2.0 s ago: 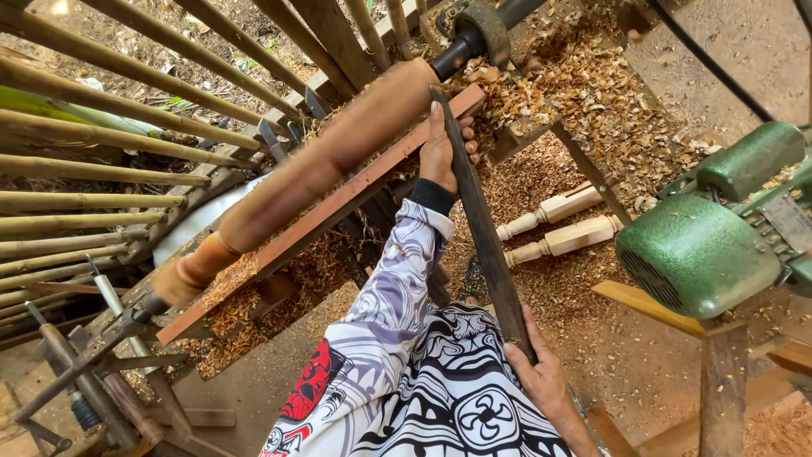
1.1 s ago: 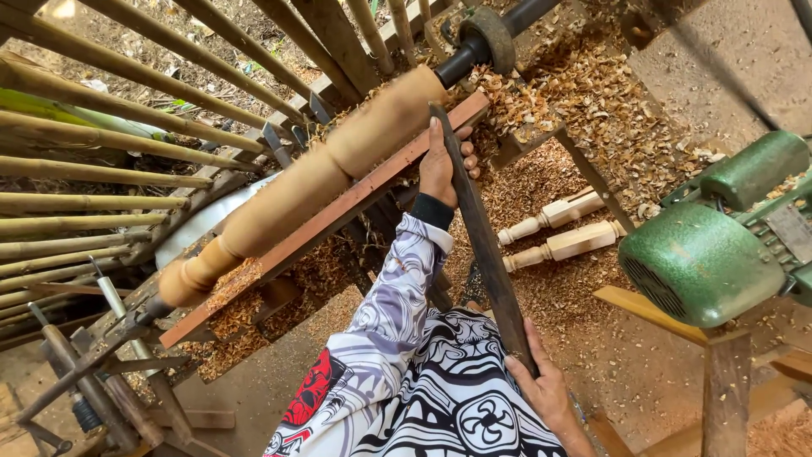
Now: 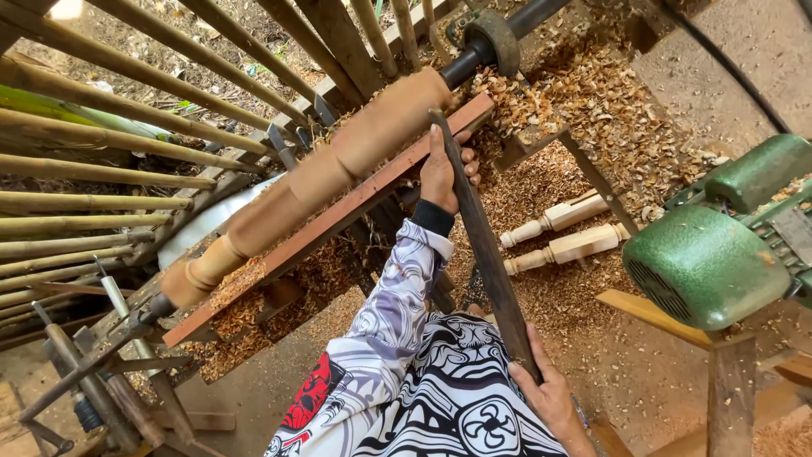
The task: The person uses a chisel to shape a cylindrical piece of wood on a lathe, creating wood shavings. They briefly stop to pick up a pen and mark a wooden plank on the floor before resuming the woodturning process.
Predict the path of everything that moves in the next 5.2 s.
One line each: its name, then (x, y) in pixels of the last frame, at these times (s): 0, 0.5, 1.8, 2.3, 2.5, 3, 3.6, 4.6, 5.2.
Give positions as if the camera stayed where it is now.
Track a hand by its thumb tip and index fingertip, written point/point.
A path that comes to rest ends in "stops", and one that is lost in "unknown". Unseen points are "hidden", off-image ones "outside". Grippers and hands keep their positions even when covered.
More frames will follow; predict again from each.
left hand: (430, 127)/(470, 136) (433, 122)/(472, 139) (429, 126)/(467, 141) (423, 137)/(458, 142) (423, 136)/(460, 145) (425, 129)/(463, 144) (420, 138)/(457, 147) (419, 141)/(455, 149) (417, 134)/(457, 150)

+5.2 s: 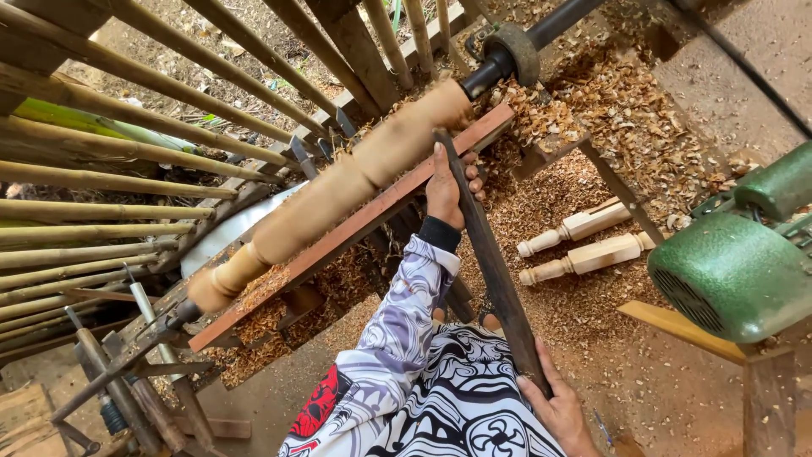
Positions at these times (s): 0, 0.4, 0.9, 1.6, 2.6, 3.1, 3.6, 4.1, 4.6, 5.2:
long dark-handled turning chisel: (492, 264) (488, 267) (487, 267) (486, 273) (486, 279) (483, 275) (484, 278) (483, 277) (484, 285) (478, 280)
left hand: (434, 144)/(473, 159) (430, 152)/(465, 159) (429, 150)/(469, 162) (428, 157)/(464, 162) (426, 161)/(463, 168) (427, 156)/(467, 170) (424, 164)/(459, 168) (424, 161)/(464, 173) stops
right hand: (522, 382)/(541, 342) (527, 389)/(545, 347) (518, 388)/(538, 347) (523, 394)/(541, 354) (521, 396)/(538, 354) (516, 393)/(534, 352) (523, 399)/(539, 358) (516, 397)/(534, 357) (524, 407)/(539, 365) (513, 402)/(531, 359)

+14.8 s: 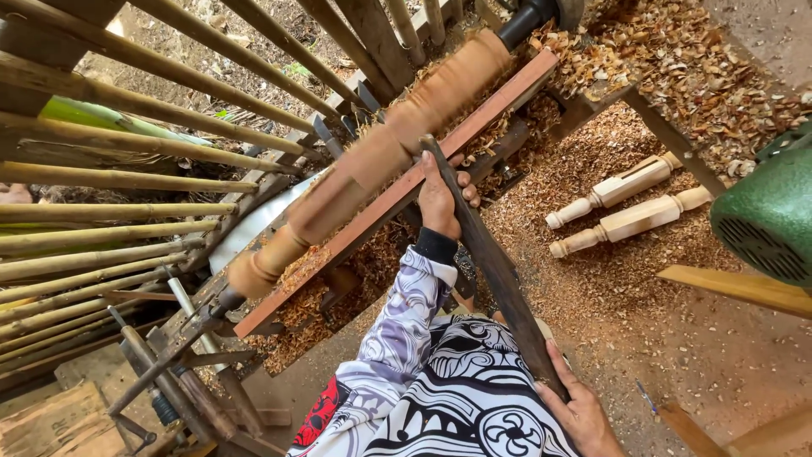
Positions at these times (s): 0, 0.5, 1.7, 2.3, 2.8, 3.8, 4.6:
left hand: (423, 154)/(462, 160) (425, 146)/(467, 158) (424, 149)/(465, 164) (419, 160)/(458, 166) (417, 153)/(461, 167) (415, 159)/(456, 169) (412, 162)/(446, 172)

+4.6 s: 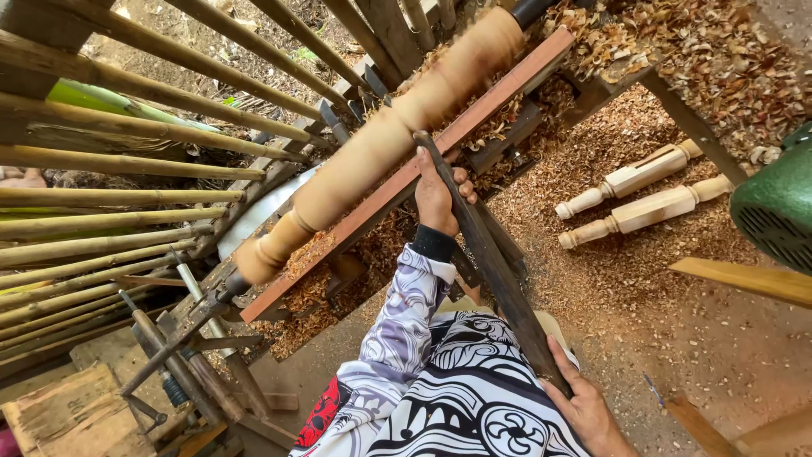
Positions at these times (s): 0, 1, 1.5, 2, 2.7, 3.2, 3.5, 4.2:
long dark-handled turning chisel: (492, 265) (493, 261) (490, 258) (491, 260) (487, 261) (487, 258) (512, 273) (365, 269)
left hand: (417, 149)/(451, 160) (419, 147)/(452, 161) (416, 143)/(448, 163) (414, 146)/(444, 168) (409, 149)/(439, 171) (409, 145)/(445, 160) (447, 190)/(472, 191) (381, 287)/(363, 276)
right hand: (544, 385)/(554, 339) (544, 384)/(554, 337) (539, 377)/(549, 332) (544, 380)/(553, 332) (542, 377)/(550, 333) (542, 371)/(550, 326) (577, 380)/(587, 350) (402, 314)/(403, 277)

